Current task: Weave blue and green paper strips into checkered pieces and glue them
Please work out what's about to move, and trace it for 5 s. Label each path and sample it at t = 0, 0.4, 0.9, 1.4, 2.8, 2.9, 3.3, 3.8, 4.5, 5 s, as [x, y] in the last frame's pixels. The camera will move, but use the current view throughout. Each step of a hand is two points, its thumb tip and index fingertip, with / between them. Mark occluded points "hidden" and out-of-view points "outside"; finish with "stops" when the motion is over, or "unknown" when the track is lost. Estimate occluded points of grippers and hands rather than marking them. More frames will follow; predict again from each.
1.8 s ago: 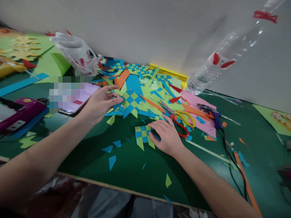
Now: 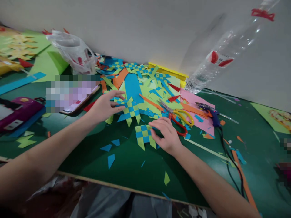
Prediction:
blue and green woven paper piece: [130, 111] [130, 113] [133, 124] [129, 127] [125, 128] [126, 128] [125, 127] [123, 127] stops
blue and green woven paper piece: [145, 134] [145, 135] [148, 142] [149, 145] [149, 146] [149, 146] [149, 145] [150, 138] [152, 133] [152, 133]
left hand: [126, 107]/[125, 95] [128, 107]/[127, 105] [132, 126]/[141, 117] [131, 130]/[135, 124] [132, 132]/[138, 121] [131, 134]/[138, 121] [130, 134]/[133, 121] [130, 125]/[129, 121] [128, 114]/[128, 112] [127, 111]/[127, 110]
right hand: [154, 130]/[147, 125] [153, 132]/[148, 127] [154, 132]/[149, 126] [143, 151]/[147, 141] [145, 145]/[150, 138] [142, 153]/[149, 141] [142, 151]/[151, 141] [147, 141]/[148, 133] [209, 107]/[221, 104] [207, 113]/[217, 119]

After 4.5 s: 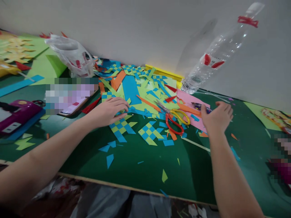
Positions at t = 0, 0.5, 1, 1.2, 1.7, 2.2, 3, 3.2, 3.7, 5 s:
dark blue hot glue gun: [203, 109] [205, 110] [210, 109] [212, 96] [156, 107] [148, 111] stops
left hand: [126, 115]/[126, 113] [125, 112]/[126, 111] [124, 110]/[121, 111] [124, 113]/[117, 115] [122, 118]/[116, 117] [123, 124]/[117, 119] [124, 124]/[114, 119] stops
right hand: [204, 106]/[215, 104] [203, 112]/[212, 118] [209, 109]/[220, 111] [205, 105]/[219, 101] [161, 118]/[167, 104] [157, 121]/[161, 108] stops

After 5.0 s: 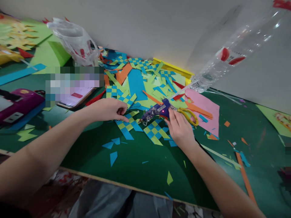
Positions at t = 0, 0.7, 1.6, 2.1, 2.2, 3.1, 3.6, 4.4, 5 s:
dark blue hot glue gun: [158, 111] [158, 111] [167, 107] [202, 95] [209, 97] [213, 107] [215, 109] stops
right hand: [167, 121]/[169, 108] [165, 121]/[168, 109] [169, 120]/[179, 103] [197, 106]/[212, 96] [203, 105]/[217, 99] [212, 108]/[223, 102] [161, 137]/[163, 126] [162, 136]/[165, 129] [161, 135]/[164, 131]

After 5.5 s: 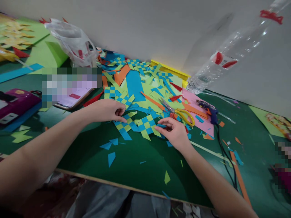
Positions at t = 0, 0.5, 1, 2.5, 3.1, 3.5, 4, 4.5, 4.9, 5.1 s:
right hand: [155, 128]/[158, 125] [152, 127]/[154, 125] [151, 128]/[154, 124] [142, 144]/[139, 137] [133, 154]/[136, 133] stops

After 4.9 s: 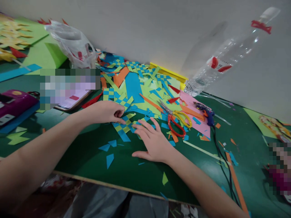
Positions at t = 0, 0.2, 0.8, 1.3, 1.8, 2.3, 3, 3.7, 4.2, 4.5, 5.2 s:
blue and green woven paper piece: [124, 125] [124, 125] [124, 125] [124, 125] [124, 125] [124, 127] [118, 127] [114, 130] stops
blue and green woven paper piece: [140, 127] [140, 127] [140, 127] [140, 127] [140, 127] [143, 128] [138, 128] [134, 127] stops
left hand: [125, 122]/[115, 117] [125, 122]/[115, 117] [125, 123]/[115, 117] [125, 122]/[115, 117] [129, 127]/[134, 126] [129, 129]/[135, 128] [129, 126]/[120, 128] [127, 124]/[116, 125] [128, 124]/[116, 126] [128, 124]/[116, 126] [126, 122]/[114, 125]
right hand: [131, 157]/[133, 134] [131, 158]/[133, 134] [131, 157]/[133, 134] [141, 142]/[142, 125] [159, 126]/[160, 118] [158, 126]/[159, 119] [156, 133]/[156, 130] [163, 123]/[167, 126] [163, 123]/[165, 123] [189, 110]/[190, 107] [209, 117]/[211, 117]

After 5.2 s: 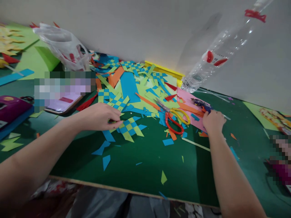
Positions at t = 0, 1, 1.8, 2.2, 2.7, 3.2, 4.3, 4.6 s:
dark blue hot glue gun: [203, 107] [174, 102] [158, 110] [156, 111] [154, 113] stops
right hand: [207, 113]/[209, 113] [177, 111]/[186, 101] [165, 118]/[170, 104] [165, 120]/[165, 106] [165, 120]/[164, 107] stops

